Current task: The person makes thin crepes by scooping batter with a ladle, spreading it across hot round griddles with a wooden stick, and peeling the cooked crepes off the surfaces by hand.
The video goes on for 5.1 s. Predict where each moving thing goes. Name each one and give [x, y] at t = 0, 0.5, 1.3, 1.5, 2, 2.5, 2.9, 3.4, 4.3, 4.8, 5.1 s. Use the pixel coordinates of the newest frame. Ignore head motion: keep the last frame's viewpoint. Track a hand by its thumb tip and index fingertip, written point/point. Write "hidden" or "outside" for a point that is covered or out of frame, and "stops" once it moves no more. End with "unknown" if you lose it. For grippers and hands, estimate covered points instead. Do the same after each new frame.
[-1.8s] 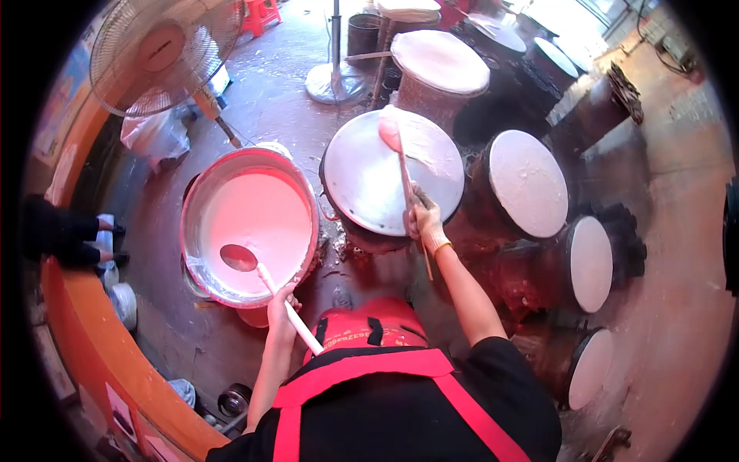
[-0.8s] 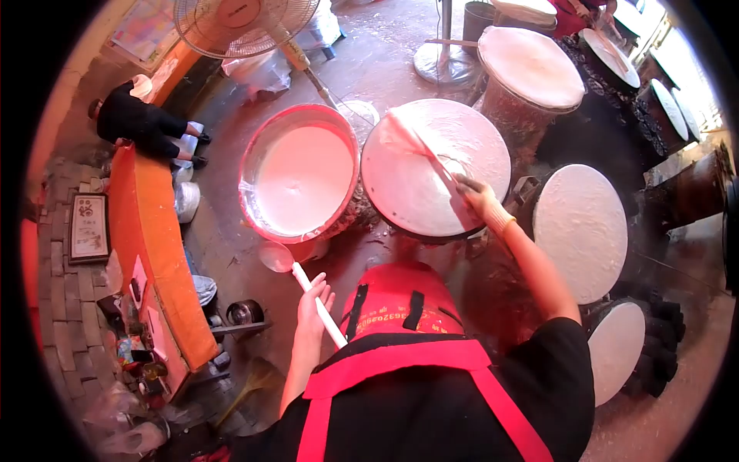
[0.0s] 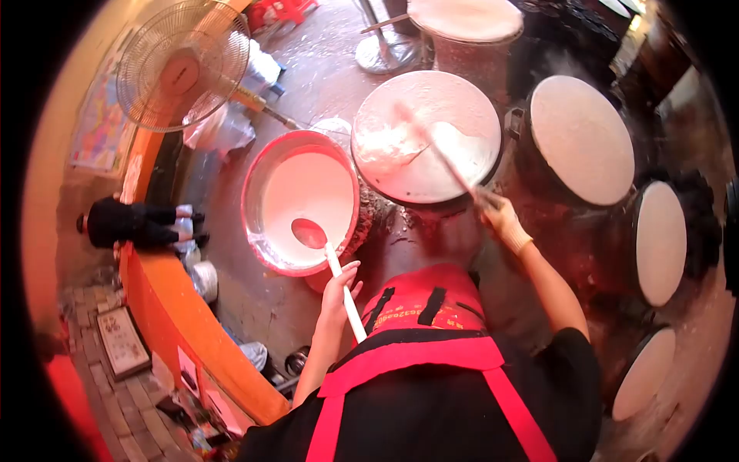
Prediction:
metal ladle with white handle: [334, 261] [279, 308] [287, 302] [300, 296] [348, 273] [335, 236] [322, 221] [329, 197] [302, 196] [445, 355] [488, 426]
long flat wooden spreading stick: [453, 171] [338, 148] [356, 210] [423, 214] [473, 193] [494, 172] [456, 203] [425, 200] [414, 196] [511, 372] [468, 456]
left hand: [353, 270]/[355, 263] [294, 315]/[297, 308] [304, 313]/[308, 305] [318, 306]/[323, 299] [364, 284]/[370, 286] [344, 251]/[346, 253] [327, 233]/[329, 235] [337, 203]/[334, 209] [303, 204]/[300, 209] [433, 346]/[432, 358] [486, 421]/[480, 427]
right hand: [482, 202]/[478, 192] [336, 174]/[347, 160] [364, 222]/[373, 211] [425, 235]/[429, 222] [489, 220]/[484, 210] [474, 194]/[476, 185] [443, 211]/[452, 203] [433, 236]/[439, 223] [406, 238]/[415, 229] [466, 377]/[470, 377] [440, 451]/[445, 461]

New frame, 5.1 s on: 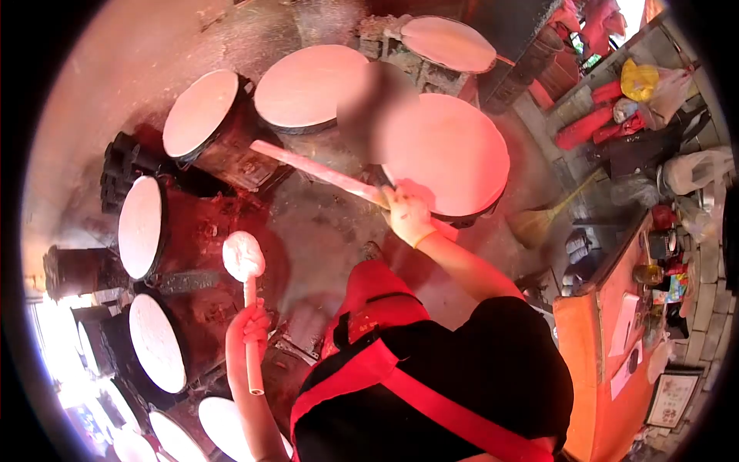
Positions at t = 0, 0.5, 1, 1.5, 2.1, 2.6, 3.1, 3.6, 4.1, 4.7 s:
metal ladle with white handle: [249, 296] [276, 156] [293, 79] [291, 38] [289, 18] [368, 44] [487, 152] [466, 106] [387, 143] [288, 251]
long flat wooden spreading stick: [352, 186] [360, 156] [400, 83] outside [487, 58] [505, 66] [519, 215] [502, 191] [475, 184] [464, 166]
thin round crepe: [445, 156] [443, 152] [440, 124] [491, 19] [447, 48] stops
left hand: [248, 306]/[257, 301] [268, 166]/[283, 161] [286, 85]/[297, 88] [289, 39]/[293, 45] [285, 21]/[289, 25] [367, 47]/[371, 54] [481, 159]/[478, 151] [459, 112]/[462, 109] [388, 155]/[387, 156] [300, 251]/[294, 256]
right hand: [383, 213]/[385, 193] [400, 181]/[403, 168] [443, 104]/[447, 104] outside [473, 57]/[476, 63] [513, 101]/[506, 98] [518, 250]/[524, 232] [487, 222]/[501, 205] [466, 195]/[473, 189] [462, 184]/[466, 176]

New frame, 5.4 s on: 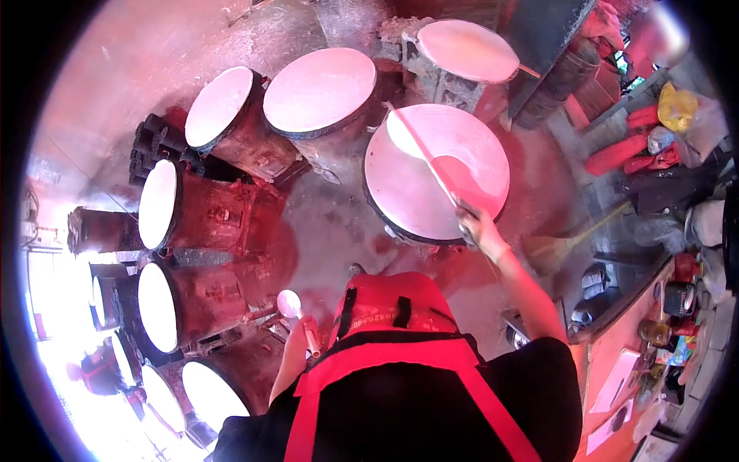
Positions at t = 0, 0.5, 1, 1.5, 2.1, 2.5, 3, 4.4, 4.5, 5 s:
metal ladle with white handle: [303, 323] [308, 343] [296, 321] [250, 263] [234, 297] [254, 299] [297, 298] [314, 250] [319, 255] [362, 212]
long flat wooden spreading stick: [439, 179] [457, 187] [486, 211] [394, 239] [361, 233] [367, 229] [428, 257] [448, 218] [446, 215] [458, 259]
left hand: [311, 326]/[312, 323] [322, 347]/[322, 339] [308, 334]/[308, 323] [257, 272]/[256, 276] [238, 310]/[243, 309] [257, 318]/[261, 310] [300, 309]/[304, 307] [316, 272]/[319, 269] [320, 277]/[324, 273] [367, 223]/[365, 227]
right hand: [461, 212]/[457, 197] [494, 213]/[482, 200] [488, 244]/[486, 230] [381, 257]/[380, 250] [344, 248]/[362, 240] [362, 255]/[373, 239] [433, 288]/[435, 271] [438, 246]/[445, 237] [444, 238]/[449, 230] [438, 284]/[448, 271]

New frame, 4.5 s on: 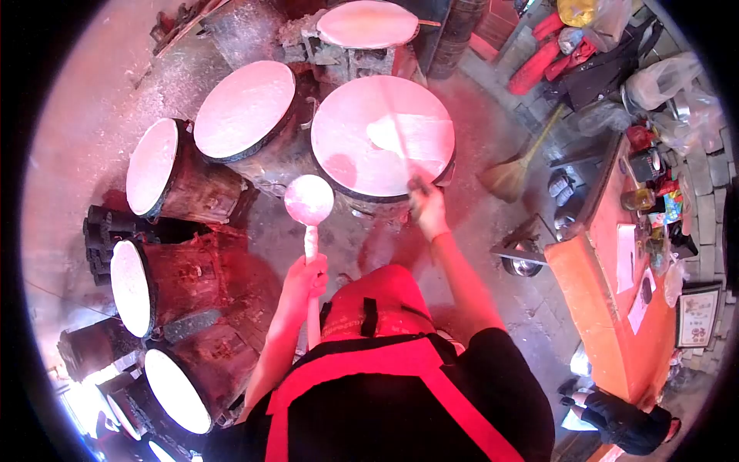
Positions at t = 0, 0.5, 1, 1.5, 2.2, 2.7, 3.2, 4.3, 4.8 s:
metal ladle with white handle: [311, 243] [333, 189] [324, 190] [271, 273] [151, 281] [131, 274] [134, 227] [105, 230] [101, 220]
long flat wooden spreading stick: [408, 165] [437, 198] [452, 166] [411, 185] [135, 227] [113, 205] outside [107, 233] [103, 221]
thin round crepe: [151, 165] [151, 165] [151, 165] [151, 165] [151, 165] [154, 167] [175, 125] [175, 125] [178, 118]
left hand: [321, 263]/[323, 259] [341, 198]/[341, 202] [331, 191]/[338, 193] [276, 270]/[279, 272] [155, 278]/[157, 281] [133, 272]/[135, 271] [135, 229]/[137, 225] [105, 231]/[109, 227] [100, 222]/[104, 217]
right hand: [416, 186]/[417, 179] [429, 229]/[433, 214] [443, 197]/[439, 194] [427, 225]/[425, 205] [153, 217]/[144, 207] [129, 192]/[132, 187] [218, 13]/[217, 12] [197, 101]/[205, 96] [185, 93]/[186, 99]

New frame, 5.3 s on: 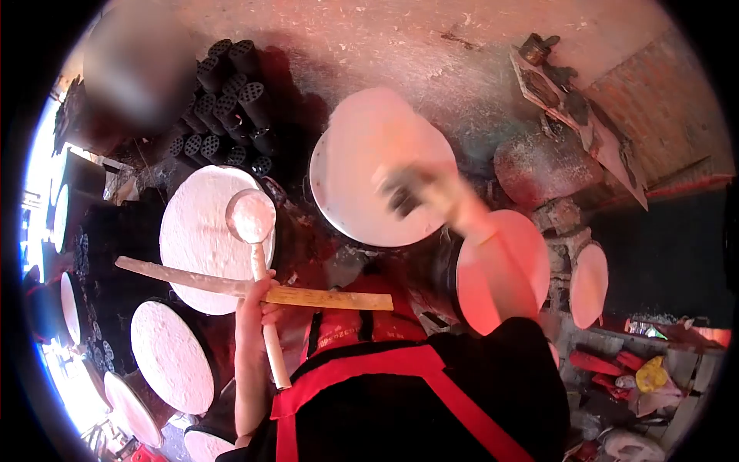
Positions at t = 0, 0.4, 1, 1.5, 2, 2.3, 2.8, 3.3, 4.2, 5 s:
metal ladle with white handle: [259, 268] [298, 291] [325, 297] [340, 301] [338, 305] [342, 298] [400, 315] [434, 345] [421, 361] [454, 347]
long flat wooden spreading stick: [254, 290] [381, 234] [441, 233] [473, 264] [435, 261] [406, 253] [386, 329] [431, 362] [421, 380] [447, 367]
thin round crepe: [385, 162] [384, 197] [395, 186] [398, 189] [413, 200] stops
thin round crepe: [503, 268] [503, 268] [503, 268] [503, 268] [503, 268] [503, 268] [503, 268] [503, 268] [492, 268] [599, 292]
left hand: [264, 278]/[273, 273] [298, 295]/[310, 299] [328, 304]/[336, 301] [342, 307]/[350, 305] [339, 314]/[348, 310] [343, 304]/[351, 307] [398, 321]/[406, 319] [426, 353]/[433, 350] [418, 368]/[424, 359] [451, 351]/[459, 347]
right hand: [415, 189]/[385, 180] [402, 310]/[398, 288] [445, 273]/[449, 256] [472, 312]/[476, 297] [431, 305]/[436, 287] [413, 324]/[427, 302] [523, 296]/[523, 286] [554, 247]/[548, 249] [533, 223]/[532, 213] [647, 304]/[650, 302]

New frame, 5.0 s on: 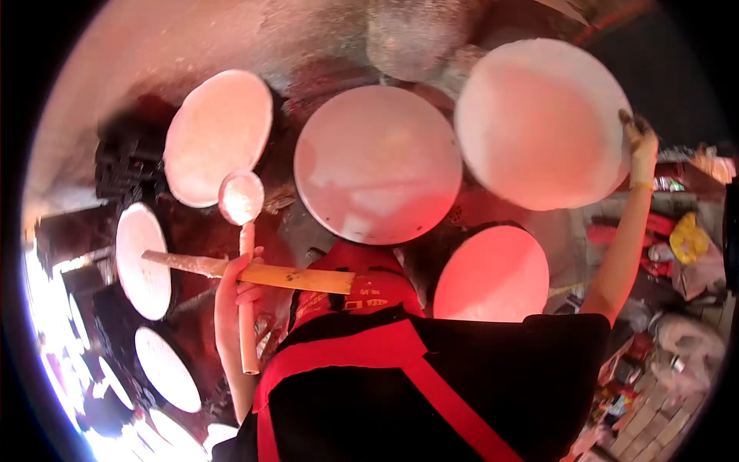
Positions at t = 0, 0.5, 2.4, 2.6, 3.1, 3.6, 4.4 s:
metal ladle with white handle: [246, 248] [247, 245] [183, 174] [181, 176] [170, 197] [183, 262] [284, 393]
long flat wooden spreading stick: [247, 273] [246, 273] [178, 196] [175, 199] [162, 217] [182, 281] [288, 407]
thin round crepe: [544, 125] [560, 134] [569, 149] stops
dark wiping rag: hidden hidden [412, 252] [321, 175] outside [291, 73] hidden
left hand: [242, 253]/[259, 246] [231, 255]/[252, 244] [176, 181]/[193, 176] [175, 183]/[191, 181] [167, 206]/[180, 200] [183, 269]/[193, 261] [287, 400]/[291, 393]
right hand: [619, 112]/[625, 111] [554, 161]/[560, 151] [408, 233]/[393, 237] [344, 151]/[329, 150] outside [230, 194]/[241, 203] [369, 250]/[365, 243]

